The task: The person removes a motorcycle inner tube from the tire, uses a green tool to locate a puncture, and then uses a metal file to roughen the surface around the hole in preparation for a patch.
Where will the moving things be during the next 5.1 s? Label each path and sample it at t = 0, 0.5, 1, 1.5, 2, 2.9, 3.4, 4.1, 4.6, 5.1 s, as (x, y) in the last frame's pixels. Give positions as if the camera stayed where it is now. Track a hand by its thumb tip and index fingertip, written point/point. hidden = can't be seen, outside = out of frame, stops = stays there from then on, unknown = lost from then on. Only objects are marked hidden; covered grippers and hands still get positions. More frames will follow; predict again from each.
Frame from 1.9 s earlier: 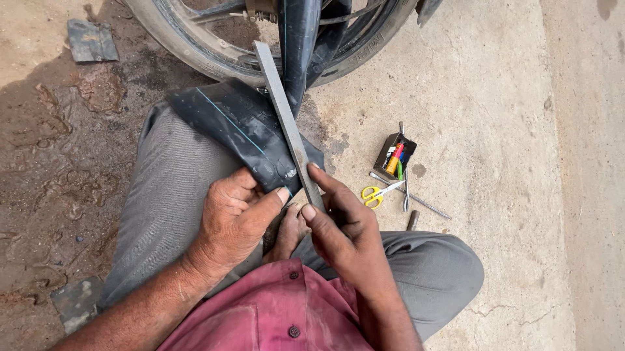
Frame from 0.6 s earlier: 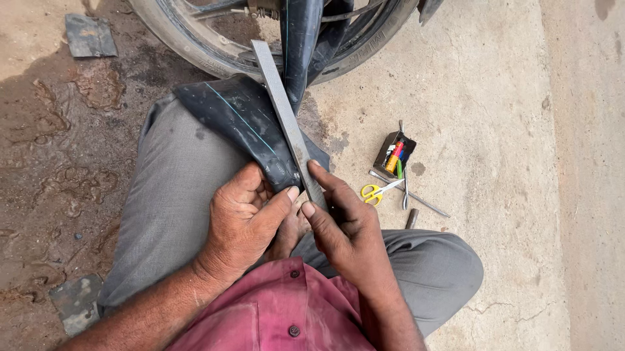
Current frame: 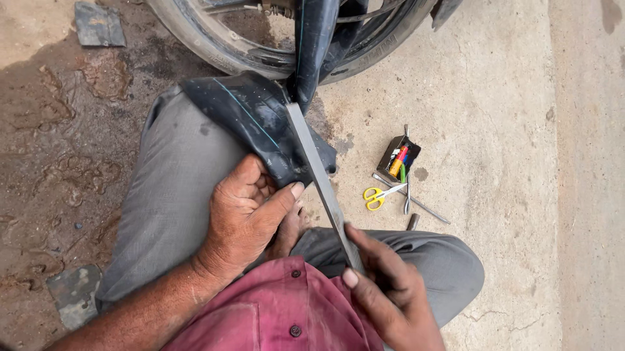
flat metal file: (327, 189) (322, 212) (317, 199) (307, 170) (299, 149) (293, 140) (297, 145) (311, 193) (303, 162) (364, 94)
black rubber inner tube: (264, 121) (264, 123) (268, 125) (264, 125) (263, 125) (263, 126) (263, 124) (266, 126) (266, 128) (269, 137)
left hand: (296, 191)/(293, 173) (296, 191)/(294, 180) (295, 195)/(300, 182) (293, 195)/(297, 182) (295, 197)/(293, 182) (294, 197)/(290, 179) (292, 193)/(290, 179) (292, 198)/(292, 184) (291, 200)/(292, 187) (279, 200)/(292, 178)
right hand: (332, 261)/(337, 215) (340, 281)/(341, 237) (334, 272)/(338, 227) (325, 257)/(332, 216) (317, 238)/(323, 196) (323, 245)/(328, 206) (319, 240)/(325, 195) (335, 272)/(336, 228) (327, 254)/(330, 212) (338, 170)/(347, 149)

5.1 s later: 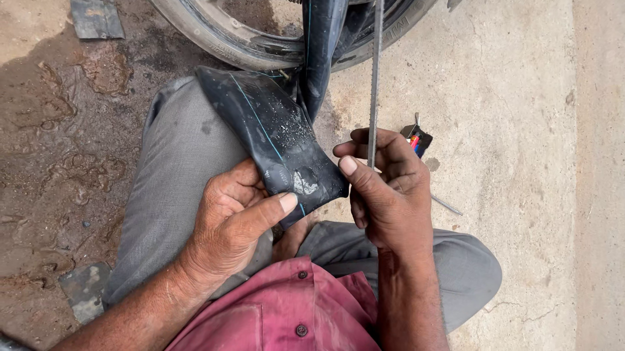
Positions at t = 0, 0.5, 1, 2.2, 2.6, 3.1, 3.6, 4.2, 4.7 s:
flat metal file: (375, 83) (352, 81) (364, 78) (331, 205) (336, 208) (326, 187) (320, 137) (331, 151) (343, 184)
black rubber inner tube: (273, 132) (266, 122) (265, 118) (277, 117) stops
left hand: (286, 200)/(298, 175) (279, 201)/(295, 182) (300, 204)/(299, 160) (306, 190)/(309, 179) (305, 192)/(310, 181) (304, 189)/(311, 183) (306, 195)/(313, 183) (302, 191)/(309, 181) (300, 190)/(309, 177)
right hand: (347, 166)/(357, 142) (328, 159)/(340, 126) (332, 155)/(347, 125) (345, 272)/(354, 228) (343, 264)/(353, 217) (334, 265)/(342, 218) (331, 231)/(339, 187) (341, 239)/(349, 192) (345, 257)/(350, 208)

